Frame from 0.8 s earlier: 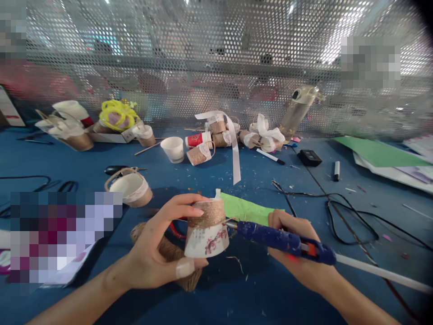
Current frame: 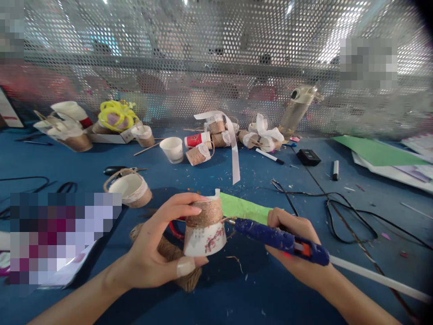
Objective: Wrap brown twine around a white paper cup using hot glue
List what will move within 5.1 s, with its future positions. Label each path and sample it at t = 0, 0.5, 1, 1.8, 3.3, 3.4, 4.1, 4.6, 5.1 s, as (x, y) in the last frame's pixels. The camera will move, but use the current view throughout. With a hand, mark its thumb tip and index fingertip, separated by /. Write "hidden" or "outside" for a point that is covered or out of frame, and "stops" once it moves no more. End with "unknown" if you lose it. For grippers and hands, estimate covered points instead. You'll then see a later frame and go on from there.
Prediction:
twine-wrapped floral paper cup: (205, 227) (203, 227) (204, 228) (202, 229) (207, 239) (207, 239) (210, 259) (208, 256) (209, 252)
blue hot glue gun: (277, 239) (273, 240) (281, 242) (261, 226) (241, 219) stops
left hand: (196, 254)/(196, 212) (195, 256)/(190, 209) (195, 258)/(192, 210) (195, 263)/(190, 209) (199, 276)/(201, 221) (198, 278)/(201, 221) (197, 310)/(207, 236) (195, 306)/(203, 234) (196, 297)/(205, 232)
right hand: (266, 239)/(283, 243) (265, 240)/(280, 245) (268, 240)/(285, 244) (264, 226)/(262, 222) (260, 225)/(249, 225) (257, 227)/(248, 225) (247, 265)/(230, 234) (245, 275)/(230, 238) (246, 268)/(246, 269)

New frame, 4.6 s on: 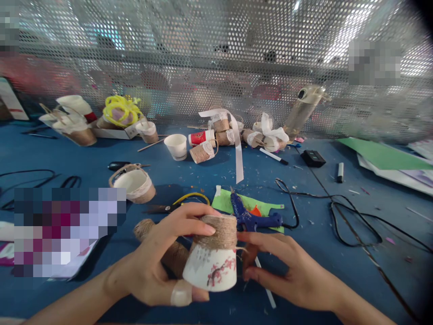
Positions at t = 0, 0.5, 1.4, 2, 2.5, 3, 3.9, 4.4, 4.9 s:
left hand: (200, 303)/(209, 232) (201, 294)/(210, 230) (209, 303)/(220, 243) (211, 306)/(222, 246) (212, 306)/(222, 247) (212, 306)/(222, 247) (210, 307)/(223, 247) (210, 305)/(223, 246) (212, 303)/(223, 246)
right hand: (249, 274)/(235, 236) (250, 267)/(250, 268) (251, 253)/(253, 259) (249, 255)/(251, 258) stops

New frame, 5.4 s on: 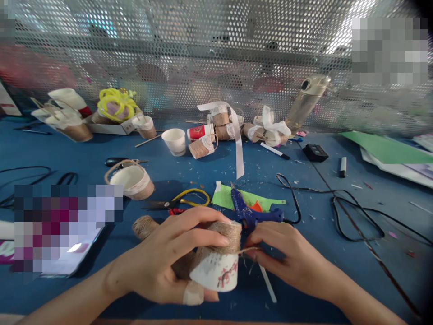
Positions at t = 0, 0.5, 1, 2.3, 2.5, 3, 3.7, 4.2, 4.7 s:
left hand: (210, 300)/(223, 244) (212, 301)/(223, 243) (211, 304)/(223, 244) (208, 308)/(220, 253) (207, 309)/(218, 257) (207, 310)/(217, 269) (216, 302)/(226, 245) (217, 310)/(227, 258) (219, 310)/(229, 266)
right hand: (249, 252)/(249, 255) (249, 253)/(249, 255) (249, 252)/(249, 254) (250, 254)/(254, 268) (249, 256)/(251, 271) (249, 258)/(250, 270) (247, 258)/(247, 268) stops

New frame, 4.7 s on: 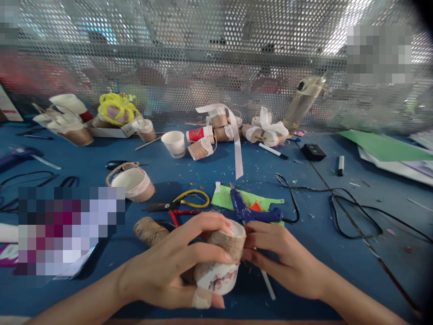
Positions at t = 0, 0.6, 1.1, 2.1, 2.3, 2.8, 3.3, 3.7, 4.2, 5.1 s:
twine-wrapped floral paper cup: (221, 257) (216, 250) (218, 258) stops
left hand: (219, 308)/(228, 264) (215, 296)/(226, 244) (218, 304)/(230, 250) (219, 304)/(235, 258) (217, 305)/(234, 259) (219, 307)/(235, 259) (219, 307)/(236, 261) (220, 307)/(236, 260) (221, 306)/(236, 261) (220, 301)/(234, 259)
right hand: (245, 253)/(244, 265) (245, 262)/(247, 269) (248, 257)/(248, 266) (244, 248)/(246, 256) (244, 249)/(247, 256) (243, 248)/(247, 257) (243, 250)/(248, 257) (243, 249)/(249, 257) (245, 250)/(248, 258) (245, 255)/(244, 259)

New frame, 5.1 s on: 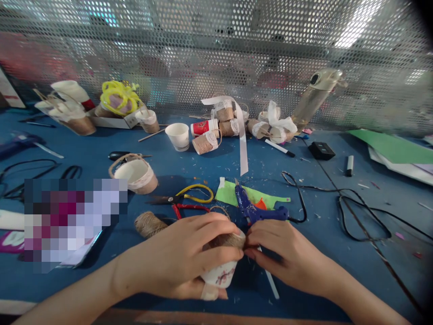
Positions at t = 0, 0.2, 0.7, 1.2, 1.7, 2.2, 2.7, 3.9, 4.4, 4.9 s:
twine-wrapped floral paper cup: (223, 257) (222, 257) (222, 257) (221, 252) (219, 249) (220, 245) (221, 242) (224, 253) (224, 246) (216, 234)
left hand: (224, 297)/(239, 256) (225, 294)/(240, 254) (224, 297)/(239, 254) (225, 293)/(239, 247) (228, 296)/(239, 240) (225, 290)/(237, 232) (221, 285)/(234, 227) (220, 300)/(235, 245) (226, 289)/(244, 240) (214, 268)/(227, 214)
right hand: (249, 252)/(248, 256) (250, 249)/(247, 252) (251, 248)/(250, 252) (251, 248)/(250, 251) (249, 247)/(249, 251) (250, 247)/(249, 249) (258, 247)/(254, 249) (249, 251)/(253, 257) (248, 246)/(248, 251) (273, 215)/(256, 197)

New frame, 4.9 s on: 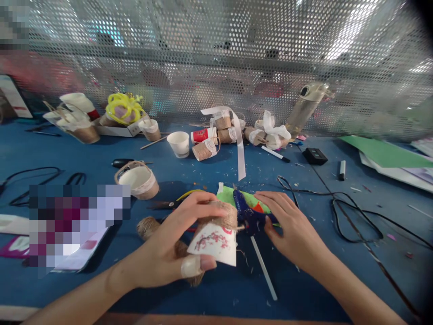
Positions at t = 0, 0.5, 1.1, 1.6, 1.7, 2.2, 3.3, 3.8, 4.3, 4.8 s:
twine-wrapped floral paper cup: (215, 235) (208, 230) (209, 229) (208, 229) (208, 229) (205, 225) (203, 229) (205, 230) (207, 233) (208, 233)
blue hot glue gun: (251, 218) (259, 208) (275, 208) (297, 228) (308, 247) (288, 249) (287, 237) (291, 243) (291, 246) (289, 248)
light green paper strip: (249, 200) (233, 193) (253, 200) (241, 208) stops
left hand: (213, 266)/(225, 216) (188, 224)/(209, 198) (195, 237)/(210, 198) (189, 237)/(210, 198) (192, 238)/(211, 199) (183, 249)/(204, 203) (184, 262)/(205, 205) (184, 267)/(205, 207) (195, 271)/(211, 213) (203, 271)/(213, 216)
right hand: (270, 218)/(252, 201) (273, 225)/(260, 207) (264, 211)/(268, 207) (272, 225)/(282, 226) (277, 243)/(290, 244) (271, 250)/(284, 250) (266, 248)/(279, 251) (268, 247)/(282, 252) (268, 248)/(283, 252) (269, 252)/(283, 250)

